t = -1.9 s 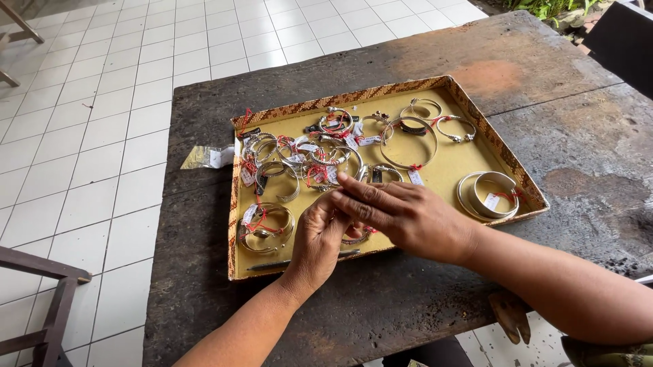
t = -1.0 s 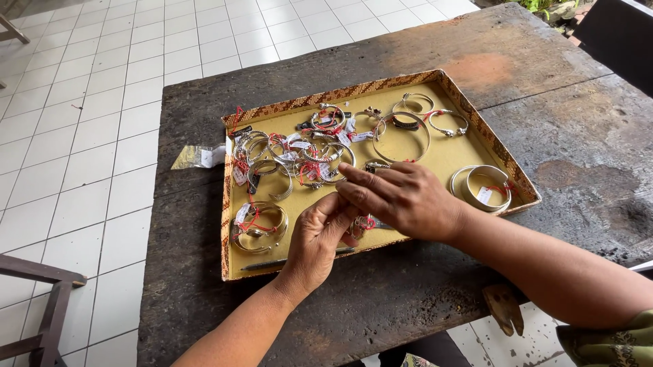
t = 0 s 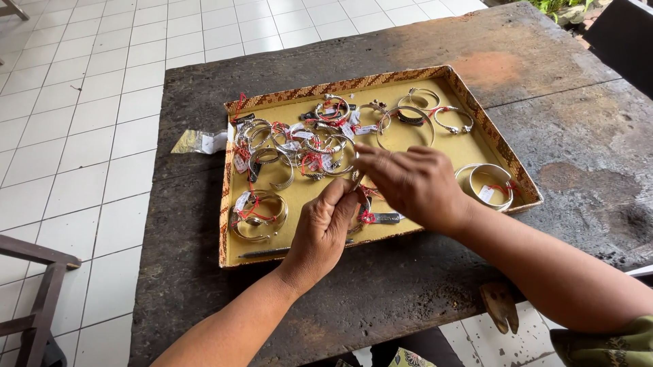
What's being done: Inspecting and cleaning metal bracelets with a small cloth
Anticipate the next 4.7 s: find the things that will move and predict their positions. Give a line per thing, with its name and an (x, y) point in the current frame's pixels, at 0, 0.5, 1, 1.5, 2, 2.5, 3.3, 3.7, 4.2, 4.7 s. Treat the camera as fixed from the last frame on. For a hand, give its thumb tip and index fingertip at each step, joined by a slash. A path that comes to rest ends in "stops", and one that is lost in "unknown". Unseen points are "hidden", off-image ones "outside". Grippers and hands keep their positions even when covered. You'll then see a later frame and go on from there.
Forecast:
silver bangle with tag: (356, 196) (357, 203) (359, 191) (367, 174) (359, 187) (359, 205) (367, 172) (365, 189) (359, 202) (376, 176)
left hand: (355, 191)/(367, 200) (355, 195)/(367, 206) (355, 200)/(370, 211) (357, 203)/(367, 212) (356, 203)/(368, 212) (355, 202)/(369, 211) (356, 202)/(369, 216) (357, 197)/(368, 212) (351, 199)/(364, 214) (368, 207)/(378, 217)
right hand: (367, 166)/(352, 163) (362, 182)/(347, 177) (374, 169)/(354, 164) (365, 151)/(356, 146) (363, 160)/(350, 157) (366, 178)/(343, 170) (363, 151)/(354, 146) (361, 184)/(339, 183) (363, 176)/(345, 170) (375, 146)/(363, 133)

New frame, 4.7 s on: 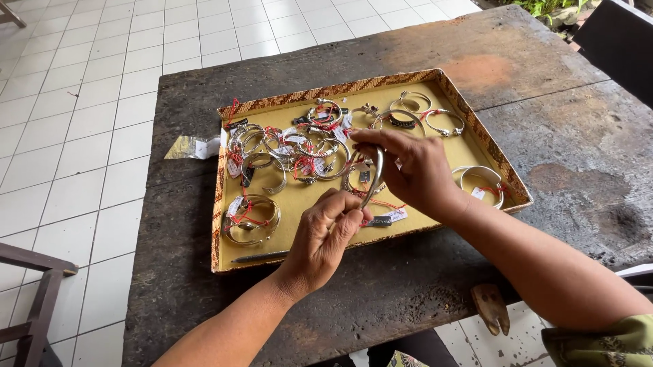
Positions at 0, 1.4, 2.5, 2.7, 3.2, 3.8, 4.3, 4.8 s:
silver bangle with tag: (367, 179) (351, 194) (374, 175) (350, 202) (357, 192) (365, 184) (353, 207) (353, 195)
left hand: (359, 210)/(369, 220) (345, 198)/(359, 214) (357, 204)/(366, 219) (336, 193)/(353, 199) (345, 190)/(357, 209) (359, 206)/(370, 209) (352, 199)/(359, 222) (350, 202)/(362, 222)
right hand: (366, 149)/(354, 136) (360, 172)/(337, 168) (361, 154)/(354, 144) (355, 179)/(334, 174) (359, 161)/(343, 158) (361, 166)/(349, 154) (356, 187)/(330, 184) (361, 174)/(336, 170)

